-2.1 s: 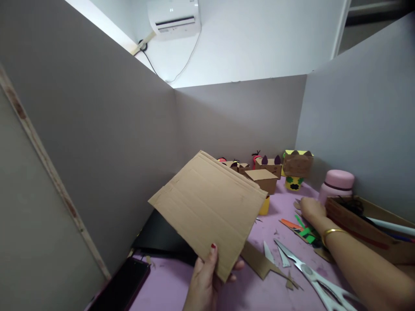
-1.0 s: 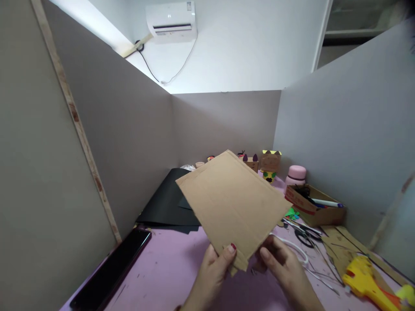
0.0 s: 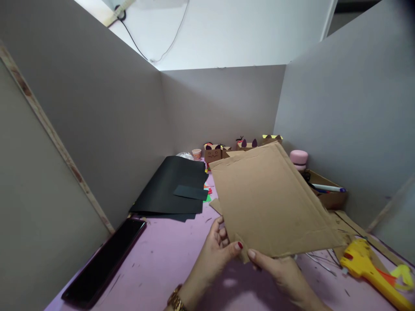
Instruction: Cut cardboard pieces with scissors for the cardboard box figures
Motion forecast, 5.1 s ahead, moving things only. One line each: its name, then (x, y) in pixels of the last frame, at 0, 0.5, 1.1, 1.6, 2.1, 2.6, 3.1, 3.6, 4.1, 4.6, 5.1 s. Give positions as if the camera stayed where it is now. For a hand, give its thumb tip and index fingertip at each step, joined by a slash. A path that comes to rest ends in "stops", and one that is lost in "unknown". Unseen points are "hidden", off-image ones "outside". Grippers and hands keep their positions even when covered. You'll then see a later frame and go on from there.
large brown cardboard sheet: (269, 201) (266, 203) (266, 203) (266, 202) (265, 203) (264, 202) (263, 200) (259, 206) (258, 204) (256, 200) (253, 198)
left hand: (245, 247)/(233, 217) (245, 244)/(235, 222) (244, 243)/(233, 220) (241, 240)/(229, 219) (243, 244)/(231, 221) (244, 245)/(231, 222) (239, 237)/(234, 230) stops
right hand: (250, 250)/(254, 263) (251, 248)/(254, 261) (250, 246)/(255, 261) (243, 257)/(243, 258) (244, 255)/(243, 256) (245, 252)/(244, 259) (243, 255)/(243, 260) (242, 263)/(239, 251) (243, 262)/(242, 249) (245, 257)/(246, 258) (245, 253)/(245, 256)

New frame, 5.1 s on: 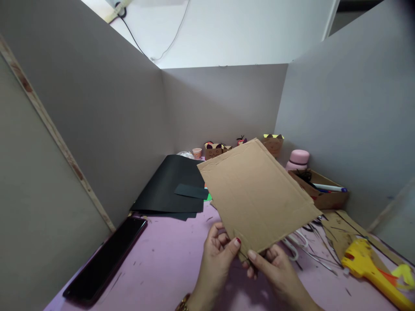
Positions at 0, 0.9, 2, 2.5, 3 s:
large brown cardboard sheet: (255, 197) (258, 201) (253, 194) (247, 188) (209, 181)
white-handled scissors: (290, 243) (290, 243) (290, 243) (290, 243) (271, 221)
left hand: (240, 237)/(232, 230) (241, 239)/(233, 229) (240, 236)/(236, 231) (240, 238)/(238, 234) (210, 228)/(210, 220)
right hand: (247, 251)/(246, 254) (244, 258)/(244, 254) (245, 251)/(245, 249) (243, 249)/(243, 248) (274, 234)/(271, 230)

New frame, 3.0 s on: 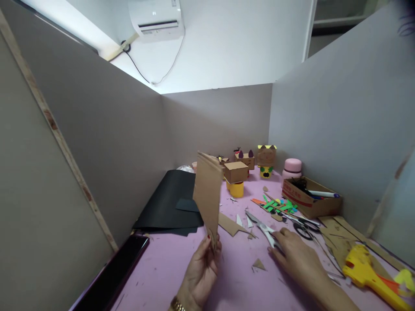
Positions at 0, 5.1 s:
large brown cardboard sheet: (209, 195) (218, 193)
white-handled scissors: (267, 231) (236, 255)
left hand: (211, 242)/(211, 233) (214, 233)/(213, 227)
right hand: (274, 245)/(272, 241) (249, 282)/(240, 263)

